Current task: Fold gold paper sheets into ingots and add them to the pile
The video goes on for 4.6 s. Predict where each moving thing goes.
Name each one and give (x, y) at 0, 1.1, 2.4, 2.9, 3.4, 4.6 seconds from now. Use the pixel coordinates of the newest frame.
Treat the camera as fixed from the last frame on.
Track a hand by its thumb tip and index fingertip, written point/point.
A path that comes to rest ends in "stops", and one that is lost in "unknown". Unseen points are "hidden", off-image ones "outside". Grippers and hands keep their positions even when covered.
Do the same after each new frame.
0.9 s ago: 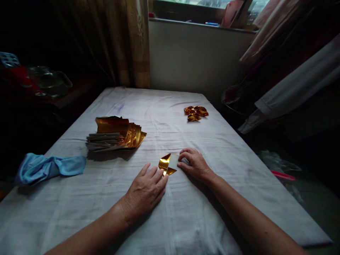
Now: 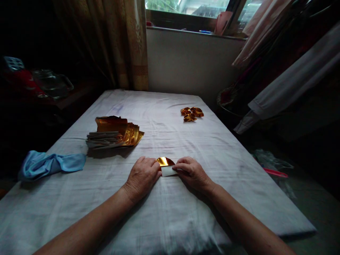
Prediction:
left hand: (160, 170)/(159, 171) (162, 184)/(168, 177) (164, 183)/(171, 174) stops
right hand: (177, 170)/(173, 169) (174, 170)/(172, 170) (173, 169)/(174, 171) (173, 170)/(175, 170) (183, 163)/(180, 162) (178, 168)/(173, 167)

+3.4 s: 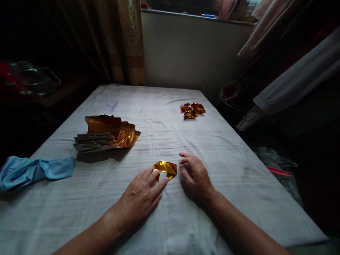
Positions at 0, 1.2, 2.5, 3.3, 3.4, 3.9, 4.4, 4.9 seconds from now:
right hand: (183, 167)/(180, 166) (177, 173)/(172, 171) (172, 174)/(174, 174) (172, 178)/(168, 177) (173, 179)/(168, 177) (176, 186)/(169, 179) (180, 183)/(174, 176) (180, 184)/(174, 176)

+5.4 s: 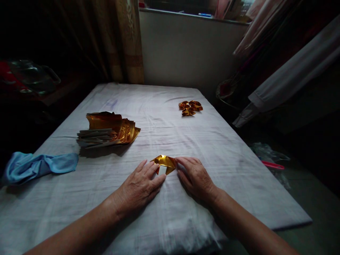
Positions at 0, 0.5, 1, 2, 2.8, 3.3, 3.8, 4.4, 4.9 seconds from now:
gold foil paper folded into an ingot: (165, 164) (163, 164) (163, 164) (163, 160) (163, 159) (159, 159) (161, 159) (158, 160) (155, 160)
left hand: (159, 185)/(165, 179) (159, 183)/(164, 179) (159, 180)/(166, 176) (159, 167)/(157, 165) (156, 165)/(164, 160) (155, 180)/(159, 162) (157, 180)/(158, 162) (152, 173)/(155, 160) (149, 162)/(153, 156)
right hand: (179, 170)/(173, 161) (173, 172)/(166, 166) (177, 176)/(170, 166) (169, 166)/(167, 167) (168, 161)/(163, 157) (161, 169)/(158, 155) (165, 168)/(166, 153) (164, 172)/(164, 156) (156, 171)/(157, 157)

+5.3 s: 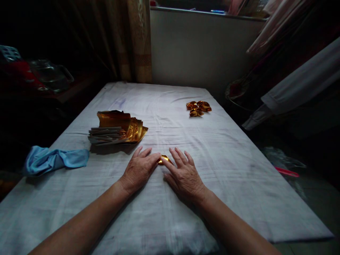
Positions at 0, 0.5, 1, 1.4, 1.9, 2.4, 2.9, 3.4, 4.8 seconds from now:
gold foil paper folded into an ingot: (164, 159) (162, 159) (162, 159) (161, 160) (160, 159) (160, 161) (157, 159) (156, 160) (156, 157)
left hand: (157, 162)/(161, 157) (158, 164)/(161, 159) (158, 164)/(161, 159) (152, 164)/(152, 161) (152, 161)/(152, 158) (152, 161)/(154, 158) (147, 157)/(149, 157) (146, 157)/(141, 164) (147, 154)/(147, 162)
right hand: (163, 174)/(161, 158) (169, 169)/(167, 160) (163, 168)/(164, 154) (170, 165)/(167, 156) (169, 162)/(166, 158) (170, 161)/(167, 162) (166, 156)/(166, 159) (166, 157)/(166, 163) (165, 155)/(164, 162)

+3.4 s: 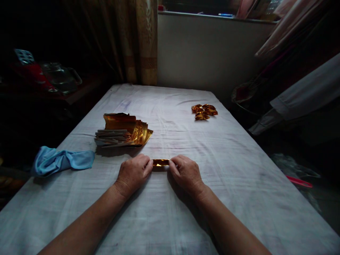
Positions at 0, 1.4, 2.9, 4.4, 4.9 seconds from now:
gold foil paper folded into an ingot: (161, 164) (161, 161) (161, 161) (211, 117) (212, 115)
left hand: (151, 161)/(146, 167) (152, 158)/(152, 166) (152, 157)/(152, 166) (145, 150)/(142, 161) (146, 151)/(143, 161)
right hand: (171, 161)/(171, 168) (171, 159)/(170, 167) (170, 159)/(169, 167) (218, 119)/(216, 122) (220, 116)/(220, 116)

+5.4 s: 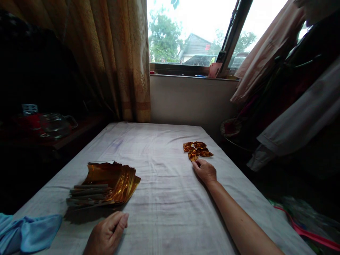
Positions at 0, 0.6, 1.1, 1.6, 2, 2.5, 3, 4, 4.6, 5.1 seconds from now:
gold foil sheet with white back: hidden hidden hidden hidden (97, 181) (99, 182) (101, 185) (151, 237) stops
left hand: (129, 217)/(123, 233) (129, 216)/(124, 232) (128, 214)/(122, 233) (122, 214)/(120, 234) (89, 206)/(89, 223) (94, 206)/(93, 223) (97, 206)/(97, 221) outside/(152, 231) outside/(154, 233) outside/(154, 232)
right hand: (194, 162)/(195, 165) (189, 155)/(190, 160) (189, 162)/(188, 168) (174, 174)/(174, 181) (130, 187)/(126, 176) (120, 185)/(120, 187) (132, 186)/(129, 189) (170, 204)/(170, 190) (180, 242)/(167, 228) (175, 247)/(168, 238)

